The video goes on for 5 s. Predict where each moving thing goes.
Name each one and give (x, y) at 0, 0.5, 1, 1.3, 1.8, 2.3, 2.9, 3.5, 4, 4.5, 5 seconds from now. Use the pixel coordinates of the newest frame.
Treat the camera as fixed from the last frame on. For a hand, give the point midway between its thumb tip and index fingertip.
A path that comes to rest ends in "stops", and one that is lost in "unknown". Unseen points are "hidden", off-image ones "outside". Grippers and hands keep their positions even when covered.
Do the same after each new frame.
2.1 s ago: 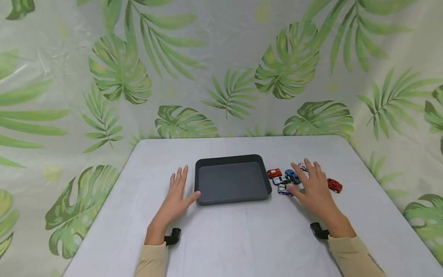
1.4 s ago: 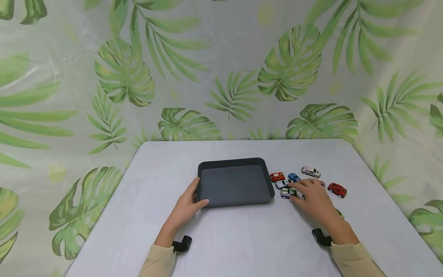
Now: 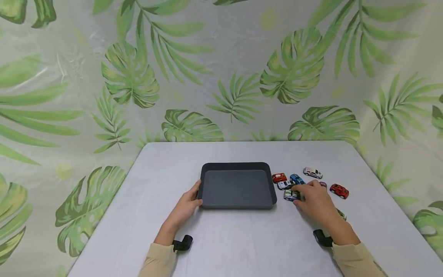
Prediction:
green, white and blue striped toy car: (291, 195) (293, 186) (285, 179) (276, 175) (254, 172) (235, 169) (221, 169) (217, 171) (216, 176) stops
right hand: (294, 195) (296, 188) (288, 181) (279, 176) (257, 173) (238, 170) (224, 169) (219, 171) (219, 175) stops

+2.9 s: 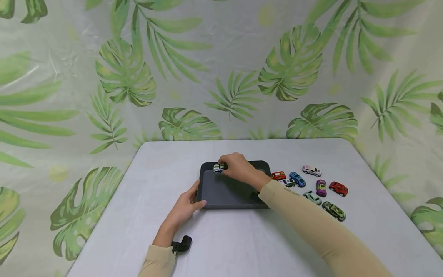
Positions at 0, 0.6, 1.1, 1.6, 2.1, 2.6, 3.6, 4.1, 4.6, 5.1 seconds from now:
green, white and blue striped toy car: (220, 168) (216, 171) (215, 175) stops
right hand: (223, 168) (218, 170) (218, 175) (218, 175) (218, 175) (222, 170) (250, 165) (267, 164) (276, 168) (276, 172)

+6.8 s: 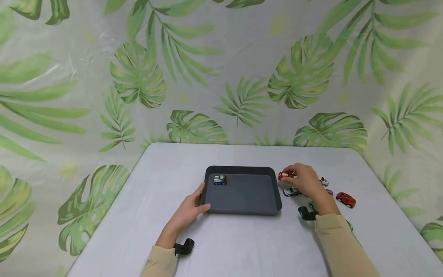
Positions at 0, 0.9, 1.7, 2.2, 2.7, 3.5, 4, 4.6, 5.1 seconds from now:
red toy car with white roof markings: (284, 176) (259, 175) (229, 183) (221, 189) stops
right hand: (284, 176) (258, 175) (229, 183) (221, 188) (218, 191) (224, 185) (235, 180) (251, 177) (269, 176)

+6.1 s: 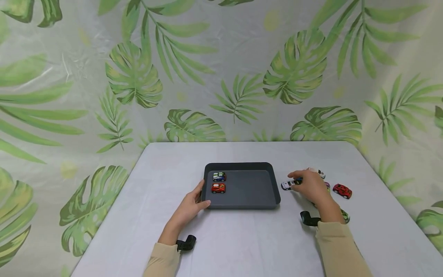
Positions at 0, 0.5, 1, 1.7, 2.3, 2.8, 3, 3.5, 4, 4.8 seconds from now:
white and black toy police car: (291, 184) (290, 184) (289, 185) (290, 181) (289, 176) (273, 176) (266, 179) (245, 186) (232, 189) (219, 195)
right hand: (291, 180) (292, 184) (290, 185) (292, 182) (291, 178) (275, 178) (268, 180) (248, 188) (234, 191) (224, 196)

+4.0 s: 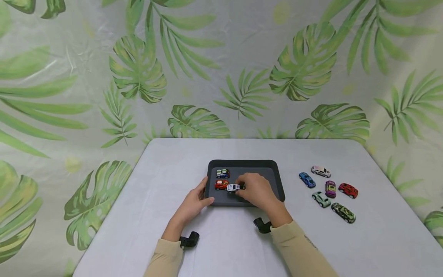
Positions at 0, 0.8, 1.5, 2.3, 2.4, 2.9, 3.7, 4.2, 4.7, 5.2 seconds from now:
white and black toy police car: (236, 187) (223, 193) (222, 196) stops
right hand: (238, 189) (227, 194) (226, 195) (230, 187) (232, 185) (244, 178) (275, 167) (290, 165) (296, 167) (302, 174)

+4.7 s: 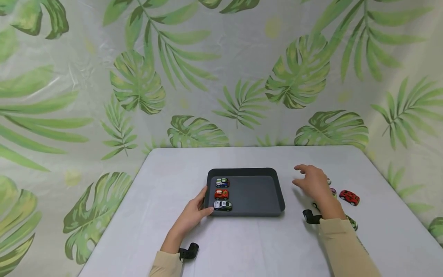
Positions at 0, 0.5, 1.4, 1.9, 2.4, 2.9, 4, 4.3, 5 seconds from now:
blue toy car: (306, 187) (306, 187) (299, 184) (297, 182) (297, 181) (294, 175) (267, 169) (259, 170) (244, 176)
right hand: (295, 174) (302, 181) (301, 184) (301, 184) (302, 182) (298, 176) (272, 169) (264, 169) (250, 175)

